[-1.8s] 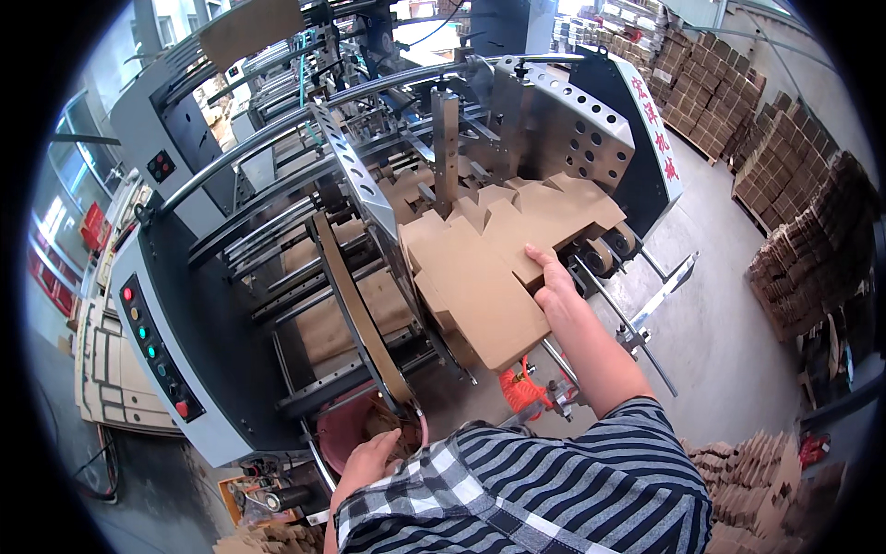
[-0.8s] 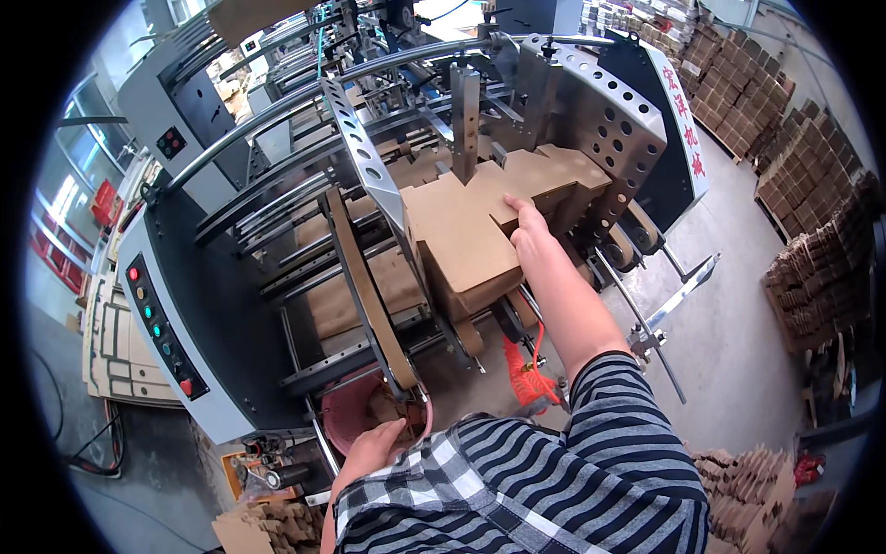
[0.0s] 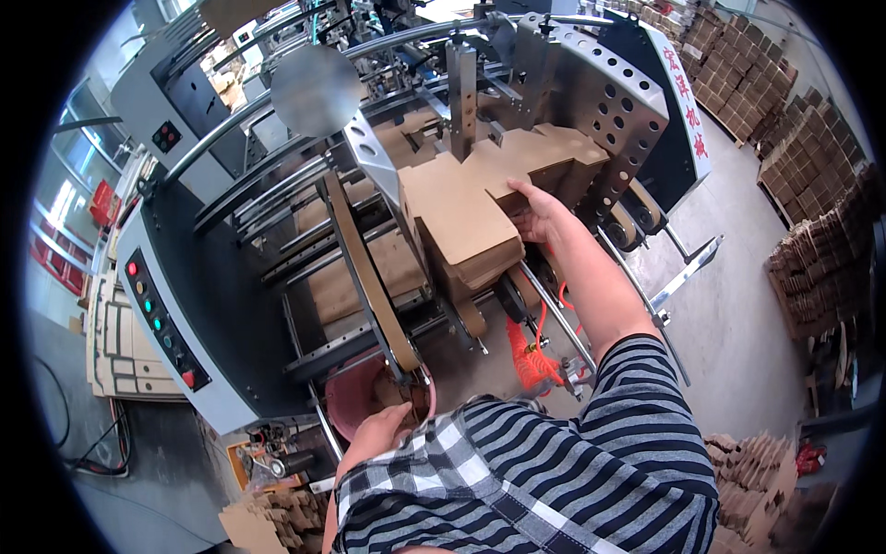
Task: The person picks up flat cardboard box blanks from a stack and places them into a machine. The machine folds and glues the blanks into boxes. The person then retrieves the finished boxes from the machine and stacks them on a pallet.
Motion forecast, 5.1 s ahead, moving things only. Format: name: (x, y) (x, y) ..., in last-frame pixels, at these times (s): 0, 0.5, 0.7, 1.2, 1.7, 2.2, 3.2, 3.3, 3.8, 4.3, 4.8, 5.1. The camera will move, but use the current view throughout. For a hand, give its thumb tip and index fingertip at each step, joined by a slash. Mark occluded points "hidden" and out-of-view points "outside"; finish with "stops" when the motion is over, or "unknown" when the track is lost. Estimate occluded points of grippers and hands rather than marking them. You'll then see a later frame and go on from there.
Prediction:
right hand: (507, 180)/(502, 204) (500, 172)/(501, 176) (500, 170)/(498, 173) (487, 186)/(505, 210) (489, 187)/(500, 203) (488, 265)/(497, 269) (528, 211)/(529, 215) (515, 212)/(518, 216) (509, 220)/(516, 224) (578, 196)/(582, 197) (579, 193)/(582, 194) (581, 187)/(582, 187)

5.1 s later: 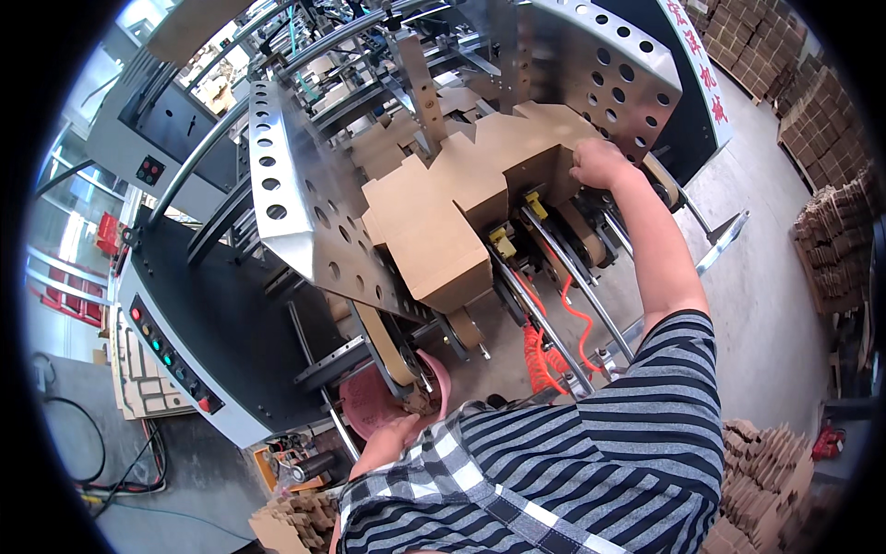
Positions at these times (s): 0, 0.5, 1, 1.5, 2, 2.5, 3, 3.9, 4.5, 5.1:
left hand: (407, 437)/(416, 417) (412, 436)/(416, 415) (420, 429)/(428, 408) (420, 431)/(424, 409) (417, 433)/(421, 411) (421, 429)/(426, 409) (419, 434)/(422, 415) (422, 428)/(426, 413) (423, 429)/(426, 415) (431, 427)/(431, 412)
right hand: (581, 171)/(583, 170) (546, 175)/(550, 177) (540, 174)/(544, 174) (531, 181)/(536, 180) (498, 214)/(509, 204) (490, 219)/(500, 206) (569, 183)/(571, 183) (589, 174)/(588, 172) (580, 190)/(581, 184) (510, 225)/(515, 218)

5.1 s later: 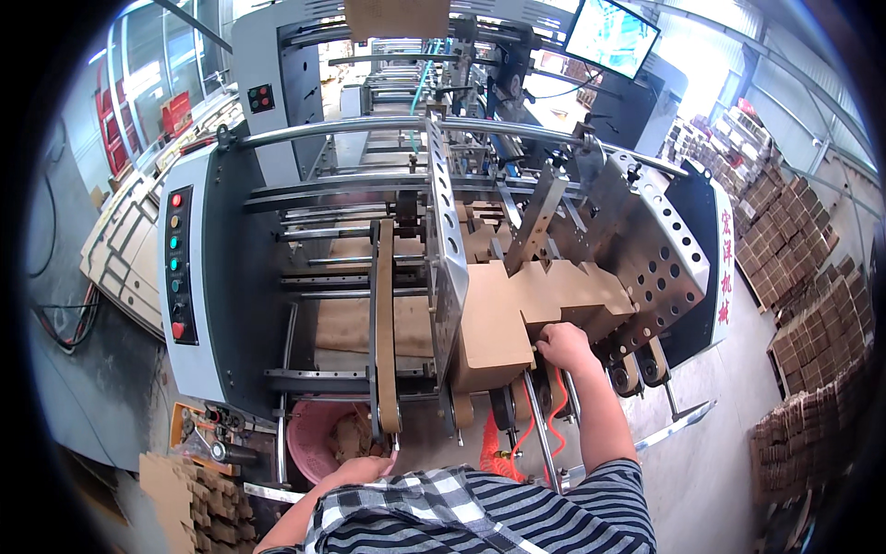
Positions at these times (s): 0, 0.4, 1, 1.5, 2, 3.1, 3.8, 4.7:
right hand: (541, 345)/(546, 342) (543, 354)/(547, 349) (463, 465)/(468, 464) (467, 421)/(472, 423) (495, 371)/(500, 376) (553, 357)/(552, 355) (598, 345)/(598, 343) (603, 344)/(603, 340)

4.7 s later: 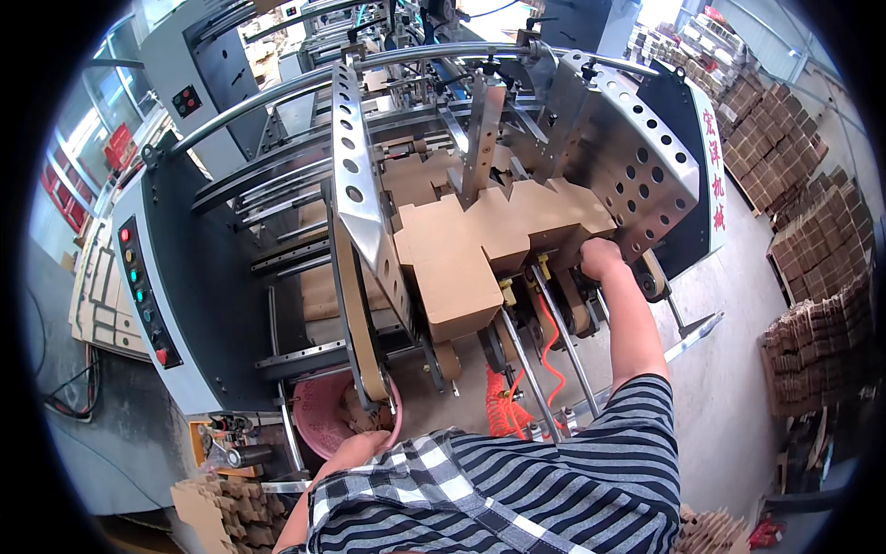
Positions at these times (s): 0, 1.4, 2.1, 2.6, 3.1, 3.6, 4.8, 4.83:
left hand: (384, 448)/(390, 438) (403, 438)/(399, 426) (373, 461)/(373, 453) (264, 518)/(260, 512) (230, 530)/(213, 529) (225, 529)/(206, 524) (624, 553)/(633, 549) (627, 549)/(635, 546)
right hand: (589, 264)/(589, 259) (464, 250)/(462, 212) (382, 233)/(391, 169) (354, 500)/(343, 490) (358, 524)/(349, 511) (373, 533)/(371, 525) outside outside

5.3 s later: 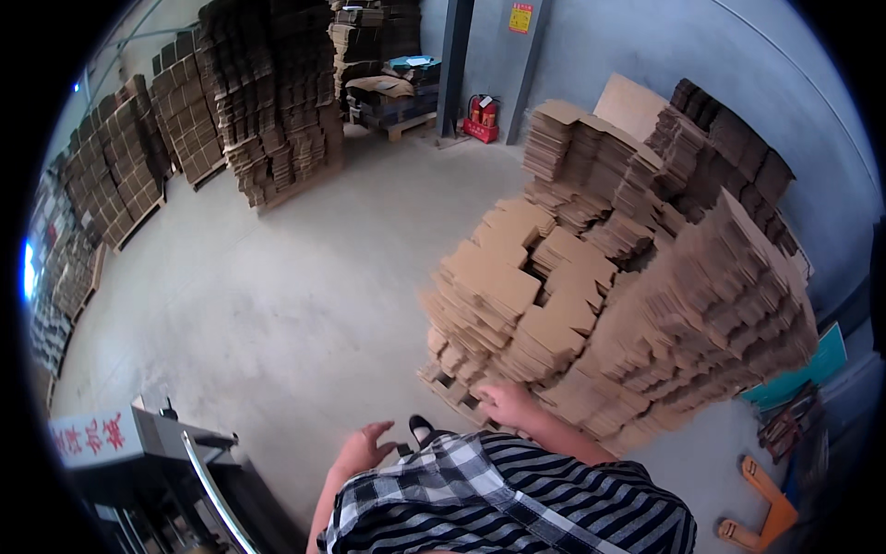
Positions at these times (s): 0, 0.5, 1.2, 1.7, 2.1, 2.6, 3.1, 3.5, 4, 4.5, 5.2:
thick stack of flat cardboard blanks: (588, 150) (588, 150) (588, 150) (588, 150) (588, 150) (594, 158) (599, 180) (601, 178) (597, 198) (597, 185) (527, 174)
left hand: (395, 445)/(391, 423) (304, 345)/(301, 329) (367, 193)/(373, 186) (440, 162)/(447, 163) (520, 141)/(522, 148) (603, 155)/(606, 169) (612, 173)/(613, 192) (607, 167)/(607, 189) (628, 213)/(624, 228) (629, 198)/(632, 214) (569, 175)/(569, 193)
right hand: (486, 406)/(485, 391) (444, 277)/(460, 261) (473, 257)/(491, 260) (538, 202)/(536, 206) (538, 195)/(535, 191) (534, 194)/(537, 208) (529, 202)/(528, 209) (527, 203)/(527, 210) (531, 204)/(532, 212) (546, 201)/(549, 208) (443, 201)/(456, 211)

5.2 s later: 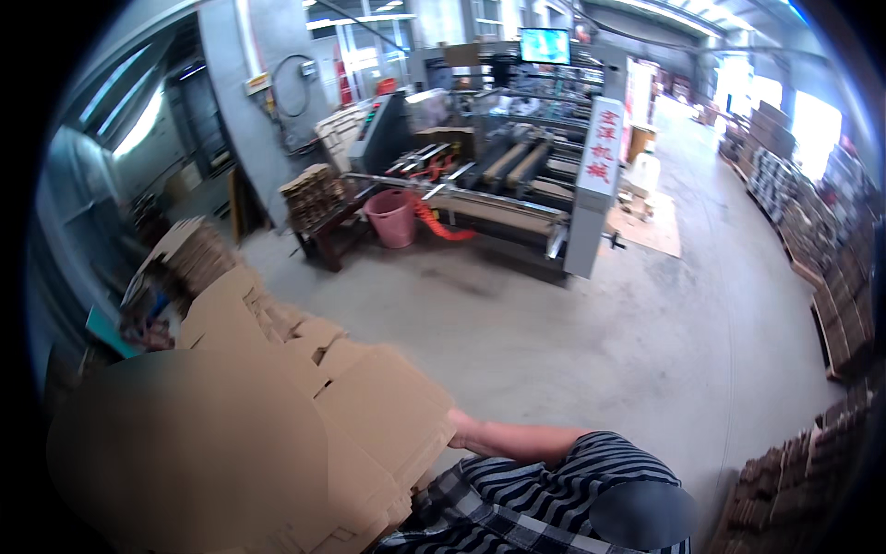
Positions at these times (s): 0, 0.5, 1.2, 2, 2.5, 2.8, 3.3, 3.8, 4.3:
thick stack of flat cardboard blanks: (305, 409) (484, 297) (520, 185) (391, 188) (325, 192) (306, 189) (287, 181) (303, 156) (303, 157)
left hand: (259, 499)/(270, 485) (373, 364)/(389, 360) (466, 177)/(480, 176) (342, 202)/(350, 202) (293, 211)/(301, 212) (275, 210)/(282, 212) (261, 203)/(267, 206) (277, 177)/(281, 181) (292, 174)/(289, 187)
right hand: (419, 400)/(406, 408) (577, 344)/(567, 343) (582, 230)/(575, 230) (442, 182)/(436, 190) (382, 184)/(375, 190) (354, 180)/(346, 186) (327, 173)/(320, 180) (336, 151)/(332, 156) (341, 145)/(339, 151)

